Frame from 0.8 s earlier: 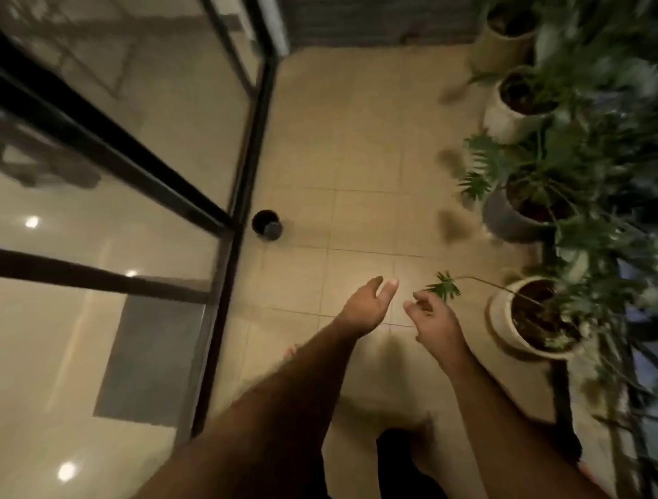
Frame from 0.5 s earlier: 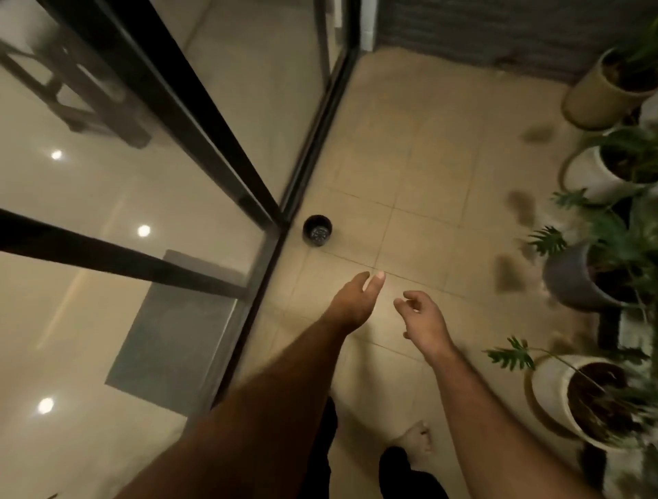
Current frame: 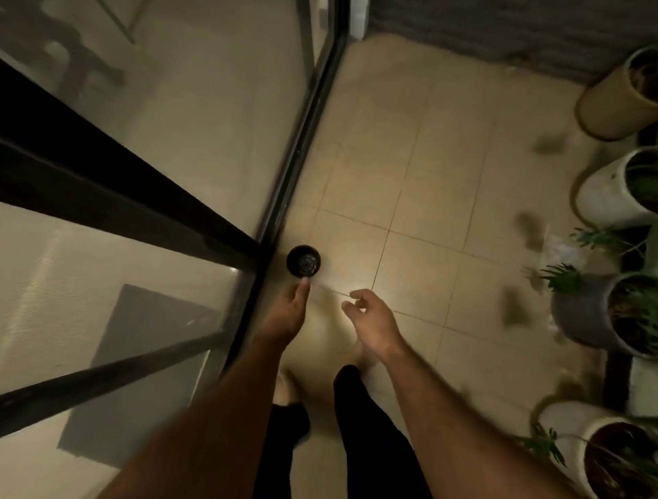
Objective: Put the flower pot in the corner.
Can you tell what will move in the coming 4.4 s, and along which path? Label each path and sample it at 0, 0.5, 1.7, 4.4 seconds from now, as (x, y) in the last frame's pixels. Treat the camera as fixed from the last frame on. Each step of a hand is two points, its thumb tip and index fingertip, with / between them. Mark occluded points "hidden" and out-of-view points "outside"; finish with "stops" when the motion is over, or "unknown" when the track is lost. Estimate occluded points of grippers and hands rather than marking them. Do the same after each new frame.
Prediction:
small black plastic flower pot: (303, 261) (303, 261) outside outside
left hand: (307, 280)/(313, 292) (293, 249)/(283, 253) outside outside
right hand: (343, 301)/(347, 294) (321, 264)/(330, 260) outside outside

